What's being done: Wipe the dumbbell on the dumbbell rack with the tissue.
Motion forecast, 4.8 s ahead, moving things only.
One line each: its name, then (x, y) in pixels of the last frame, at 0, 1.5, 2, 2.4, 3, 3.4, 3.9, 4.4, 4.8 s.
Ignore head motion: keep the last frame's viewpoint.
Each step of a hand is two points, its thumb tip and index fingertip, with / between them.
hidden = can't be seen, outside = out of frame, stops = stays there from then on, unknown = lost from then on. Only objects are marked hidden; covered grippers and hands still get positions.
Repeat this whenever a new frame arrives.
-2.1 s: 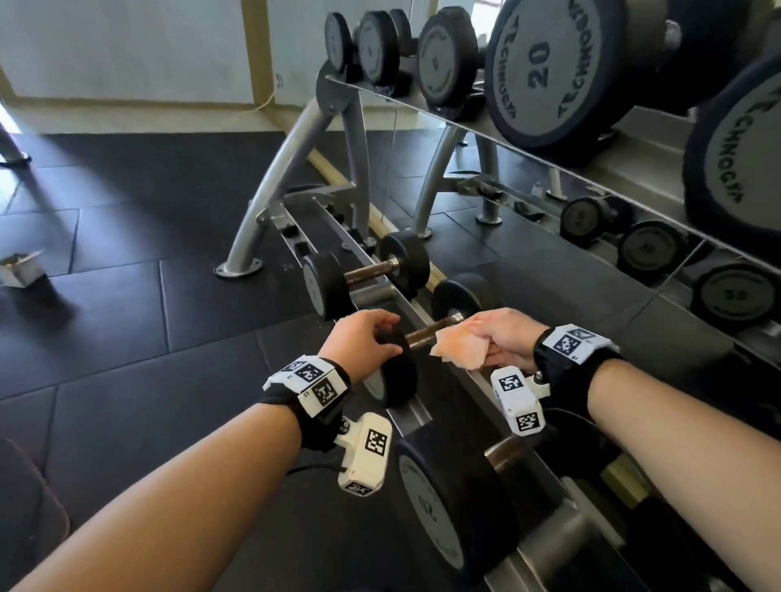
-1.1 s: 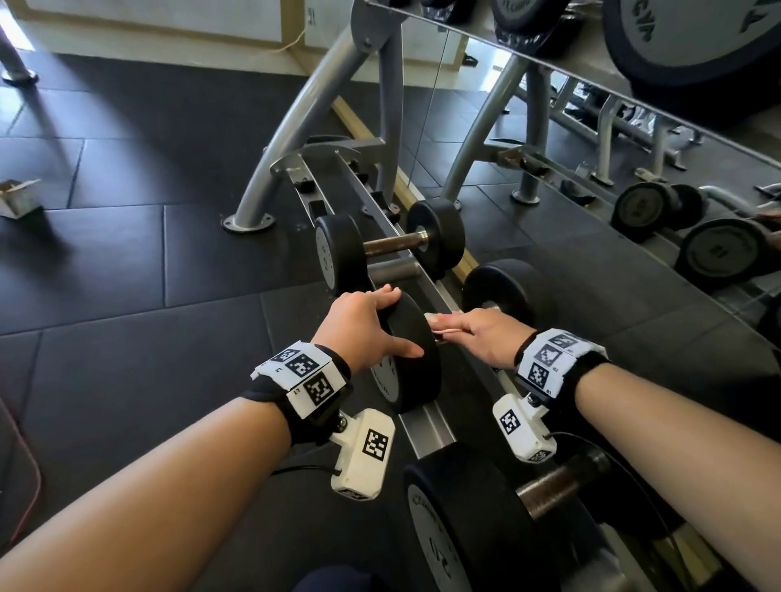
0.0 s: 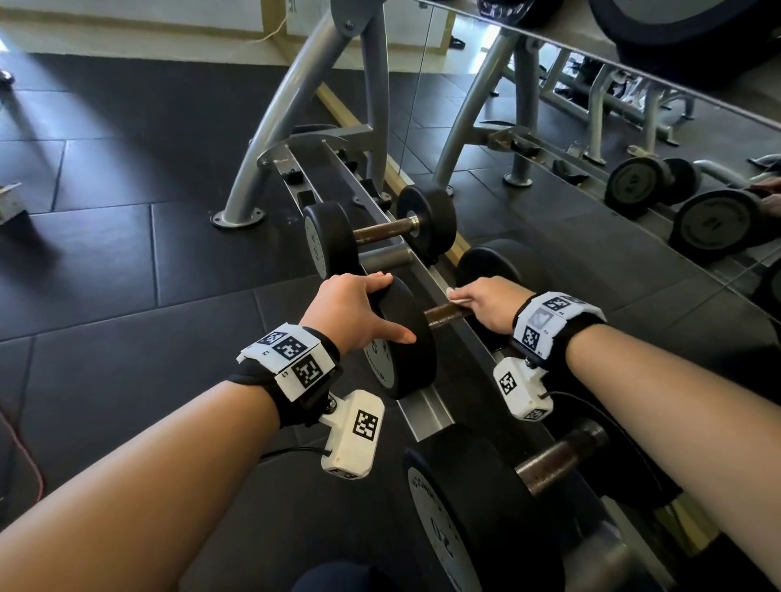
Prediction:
crumpled orange-stained tissue: (456, 298) (467, 321) (474, 315) (436, 320) (435, 317) (450, 326) (452, 255) (433, 302) (444, 292)
left hand: (409, 340)/(388, 273) (394, 324)/(388, 290) (395, 321)/(389, 289) (396, 320)/(390, 287) (396, 318)/(391, 281) (397, 316)/(390, 279) (400, 316)/(392, 275) (397, 318)/(390, 279) (398, 307)/(391, 271)
right hand: (473, 303)/(450, 300) (471, 315)/(472, 310) (475, 313)/(480, 289) (435, 331)/(426, 318) (425, 331)/(413, 316) (454, 320)/(447, 306) (467, 261)/(446, 251) (446, 299)/(430, 309) (460, 291)/(448, 299)

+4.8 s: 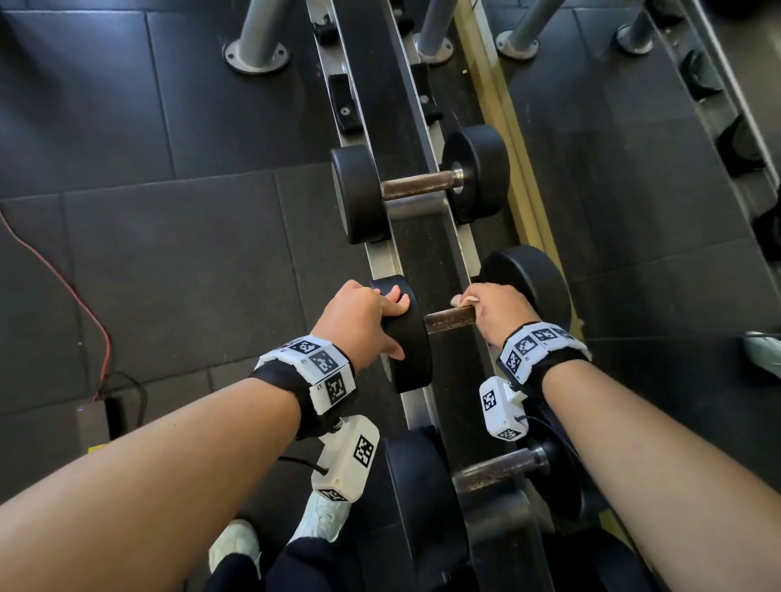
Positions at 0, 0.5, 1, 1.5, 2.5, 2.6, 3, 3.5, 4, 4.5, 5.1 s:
crumpled orange-stained tissue: (461, 300) (446, 304) (430, 308) (442, 213) (410, 162) (402, 162) (412, 166) (409, 163) (420, 130) (417, 170) (416, 170)
left hand: (406, 347)/(410, 289) (403, 349)/(408, 290) (396, 326)/(407, 301) (388, 199)/(396, 186) (366, 182)/(364, 149) (367, 181)/(365, 147) (367, 182)/(363, 146) (366, 183)/(362, 147) (367, 183)/(363, 146) stops
right hand: (478, 306)/(463, 308) (470, 319)/(460, 318) (451, 323)/(430, 320) (453, 209)/(442, 213) (416, 179)/(400, 179) (406, 183)/(386, 177) (422, 190)/(410, 170) (415, 187)/(398, 174) (434, 149)/(417, 125) (421, 182)/(415, 169) (425, 173)/(414, 177)

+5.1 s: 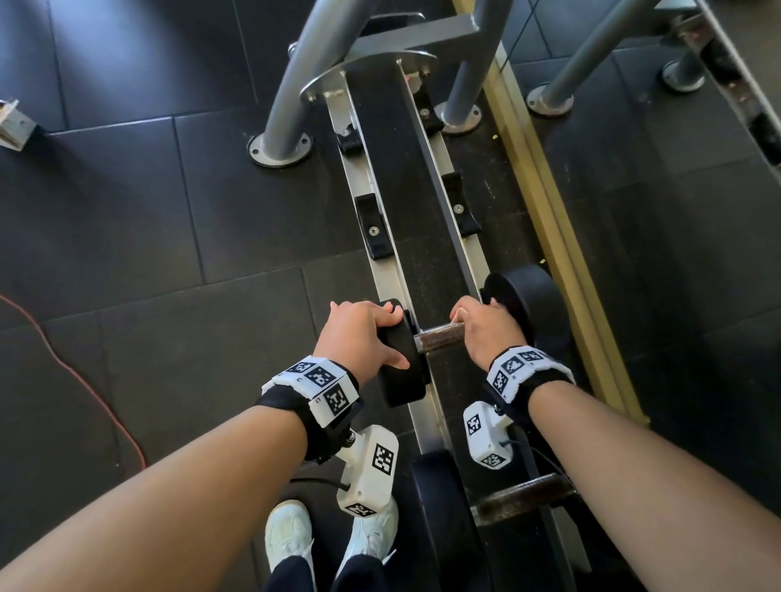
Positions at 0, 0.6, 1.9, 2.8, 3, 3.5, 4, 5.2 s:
crumpled orange-stained tissue: (458, 316) (436, 328) (495, 341) (478, 340) (461, 350) (462, 341) (453, 345) (480, 348)
left hand: (409, 358)/(401, 305) (406, 360)/(399, 308) (401, 335)/(391, 324) (403, 334)/(392, 325) (403, 332)/(397, 324) (401, 332)/(396, 324) (401, 332)/(397, 320) (400, 334)/(399, 317)
right hand: (468, 320)/(455, 324) (448, 327)/(433, 324) (500, 341)/(503, 327) (465, 345)/(473, 328) (459, 353)/(465, 338) (444, 354)/(442, 335) (435, 361)/(431, 337) (475, 349)/(492, 336)

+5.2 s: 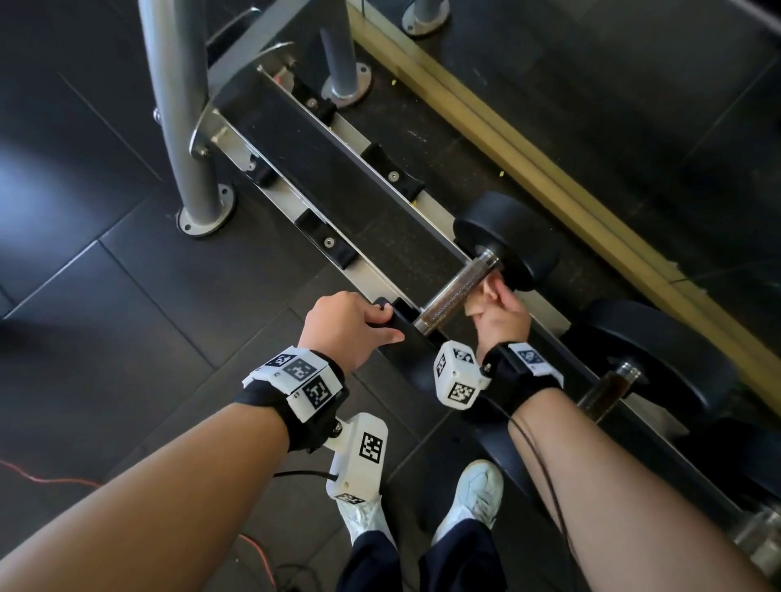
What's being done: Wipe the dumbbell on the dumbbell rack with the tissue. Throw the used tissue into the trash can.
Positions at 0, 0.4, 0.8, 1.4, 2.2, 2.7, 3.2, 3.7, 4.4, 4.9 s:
crumpled orange-stained tissue: (480, 297) (473, 311) (450, 330) (441, 267) (440, 270) (415, 309) (673, 448) hidden hidden hidden
left hand: (399, 330)/(390, 314) (398, 329)/(390, 315) (399, 330)/(390, 317) (398, 330)/(392, 315) (397, 330)/(392, 314) (397, 333)/(391, 313) (542, 425)/(517, 400) unknown
right hand: (475, 300)/(484, 279) (479, 309)/(478, 293) (460, 326)/(456, 309) (464, 281)/(438, 266) (449, 267)/(440, 270) (428, 322)/(415, 326) (697, 435)/(691, 433) unknown

